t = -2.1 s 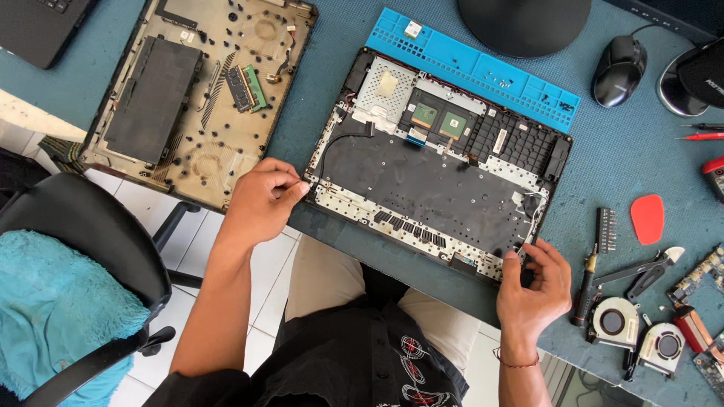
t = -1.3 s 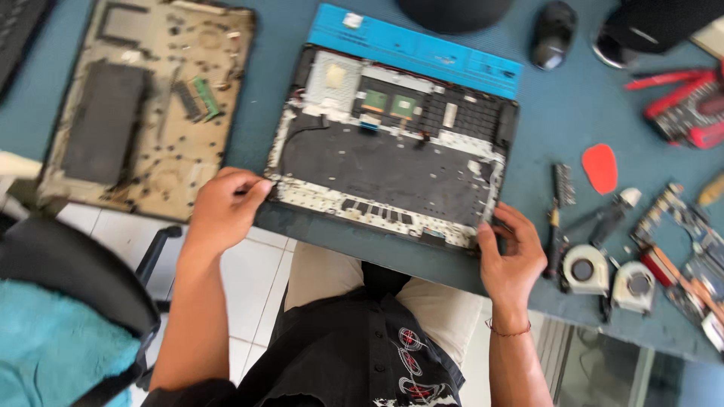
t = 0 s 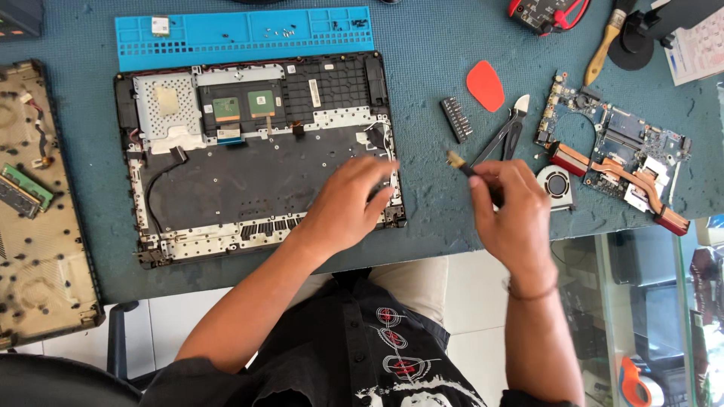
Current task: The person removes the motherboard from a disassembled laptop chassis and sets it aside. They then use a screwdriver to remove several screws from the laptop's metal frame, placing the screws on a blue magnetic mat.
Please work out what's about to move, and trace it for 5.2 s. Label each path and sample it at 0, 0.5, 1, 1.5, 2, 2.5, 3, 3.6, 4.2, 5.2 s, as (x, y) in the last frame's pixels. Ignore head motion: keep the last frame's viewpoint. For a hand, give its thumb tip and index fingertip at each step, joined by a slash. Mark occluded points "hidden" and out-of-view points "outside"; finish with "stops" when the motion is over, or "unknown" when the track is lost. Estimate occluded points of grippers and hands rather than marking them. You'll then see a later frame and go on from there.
black screwdriver with brass-colored collar: (475, 177) (425, 195) (422, 198) (408, 209) (401, 214) stops
left hand: (392, 189)/(399, 171) (392, 216)/(394, 212) (396, 213)/(397, 211) (390, 219)/(388, 219) (388, 230)/(390, 212) (388, 233)/(391, 206) (387, 233)/(386, 213) (388, 233)/(390, 209) (389, 235)/(386, 214) (387, 225)/(384, 211)
right hand: (478, 178)/(478, 175) (416, 193)/(428, 166) (412, 194)/(421, 170) (397, 205)/(406, 202) (397, 216)/(407, 212) (391, 223)/(402, 213) (392, 218)/(394, 214) (396, 215)/(405, 207) (390, 226)/(394, 215) (392, 226)/(397, 212)

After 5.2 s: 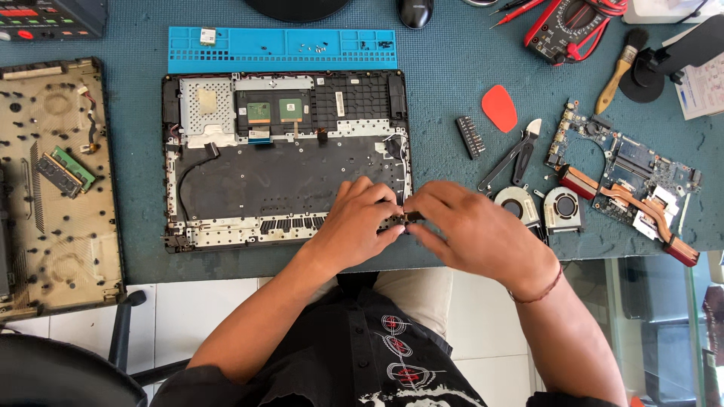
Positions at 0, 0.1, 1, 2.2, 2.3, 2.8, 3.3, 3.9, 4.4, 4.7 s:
black screwdriver with brass-colored collar: (414, 215) (411, 212) (412, 215) (412, 217) (412, 218) (416, 215) (418, 214) (420, 214) (433, 209) (447, 203)
right hand: (405, 227)/(410, 213) (412, 215)/(420, 207) (413, 215)/(421, 211) (412, 220)/(409, 213) (412, 228)/(405, 215) (419, 211)/(423, 209) (412, 226)/(417, 212) (423, 222)/(420, 215) (426, 207)/(428, 200) (449, 197)/(453, 185)

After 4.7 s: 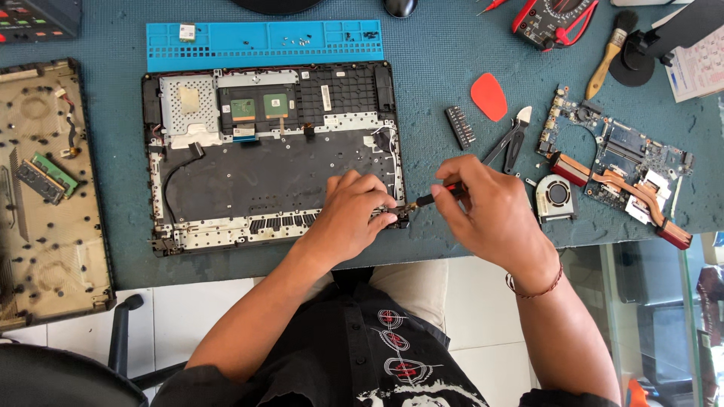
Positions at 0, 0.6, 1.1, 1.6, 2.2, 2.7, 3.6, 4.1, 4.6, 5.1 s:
black screwdriver with brass-colored collar: (437, 196) (441, 177) (421, 142) (448, 151) (438, 196) (415, 201) hidden hidden hidden hidden
left hand: (392, 219)/(390, 212) (384, 197)/(379, 193) (333, 22)/(312, 47) (318, 42)/(328, 36) (402, 224)/(399, 208) (399, 219)/(395, 210) (399, 213)/(396, 209) (399, 234)/(398, 209) (398, 232)/(397, 212) (396, 229)/(401, 206)
right hand: (438, 189)/(441, 176) (453, 159)/(452, 161) (432, 132)/(434, 141) (462, 142)/(464, 150) (438, 191)/(446, 189) (420, 197)/(427, 200) (417, 199)/(423, 206) (414, 208)/(420, 209) (420, 207)/(418, 213) (412, 207)/(421, 212)

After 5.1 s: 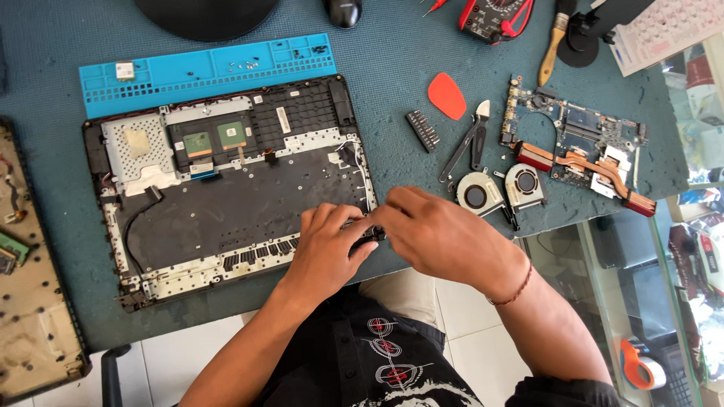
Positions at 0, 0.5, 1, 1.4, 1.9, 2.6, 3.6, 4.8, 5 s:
left hand: (374, 244)/(375, 221) (123, 299)/(117, 287) (124, 294)/(128, 293) (125, 285)/(113, 279) (119, 280)/(114, 280) (378, 230)/(375, 220) stops
right hand: (383, 227)/(393, 230) (383, 214)/(381, 214) (377, 215)/(383, 213) (369, 226)/(371, 223) (379, 219)/(377, 216) (383, 214)/(392, 213) (385, 212)/(392, 206) (383, 221)/(393, 214) (393, 221)/(394, 216)

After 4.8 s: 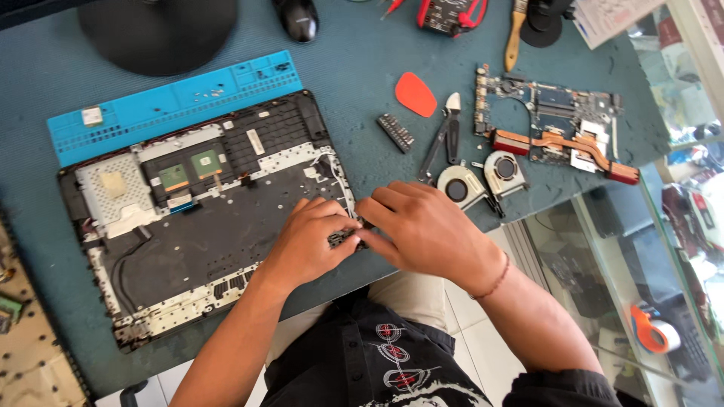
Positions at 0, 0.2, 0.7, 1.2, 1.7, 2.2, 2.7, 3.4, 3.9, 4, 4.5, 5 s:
black screwdriver with brass-colored collar: hidden (365, 229) (377, 222) (388, 214) (398, 208) (406, 204) (390, 200) (397, 197) (396, 196) (397, 196) (401, 187) (394, 194)
tiny screw: hidden hidden hidden hidden hidden (360, 218) (339, 216) hidden hidden hidden hidden hidden
left hand: (358, 236)/(358, 230) (359, 237)/(357, 231) (358, 236)/(359, 230) (356, 237)/(356, 230) (356, 237)/(356, 228) (352, 228)/(353, 214) (334, 222)/(335, 220) (243, 59)/(248, 65) (251, 62)/(255, 70) (252, 64)/(256, 66) (115, 158)/(123, 153) (47, 376)/(80, 333)
right hand: (357, 231)/(367, 221) (368, 228)/(369, 223) (364, 221)/(371, 220) (357, 225)/(365, 217) (401, 204)/(408, 193) (411, 196)/(422, 188) (397, 190)/(406, 182) (405, 193)/(417, 189) (404, 192)/(414, 187) (404, 192)/(413, 188) (417, 183)/(410, 178) (392, 196)/(400, 197)

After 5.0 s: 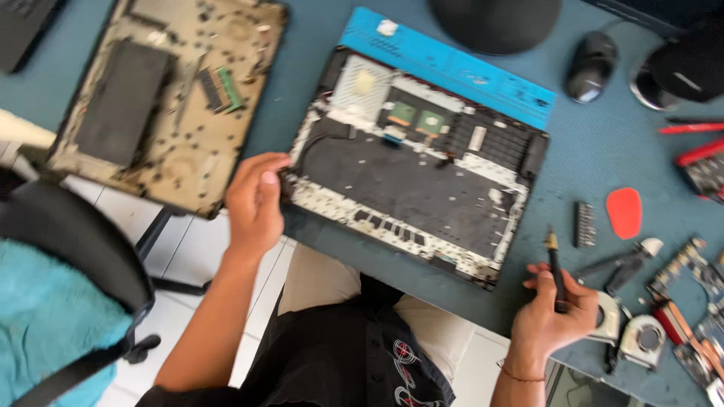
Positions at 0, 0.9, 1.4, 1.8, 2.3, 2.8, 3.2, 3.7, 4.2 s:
black screwdriver with brass-colored collar: (555, 271) (536, 250) (538, 251) (544, 233) (537, 235) (541, 240) (367, 195) (266, 155) (264, 158)
left hand: (267, 172)/(289, 162) (256, 172)/(276, 169) (257, 179)/(277, 177) (246, 168)/(275, 163) (256, 168)/(280, 167) (255, 171)/(287, 174) (252, 169)/(272, 162) (260, 187)/(268, 169) (274, 191)/(270, 169)
right hand: (551, 271)/(560, 278) (526, 256)/(541, 248) (538, 261)/(549, 255) (545, 243)/(551, 243) (537, 240)/(545, 241) (547, 249)/(550, 255) (361, 201)/(374, 185) (265, 154)/(258, 136) (258, 159)/(251, 144)

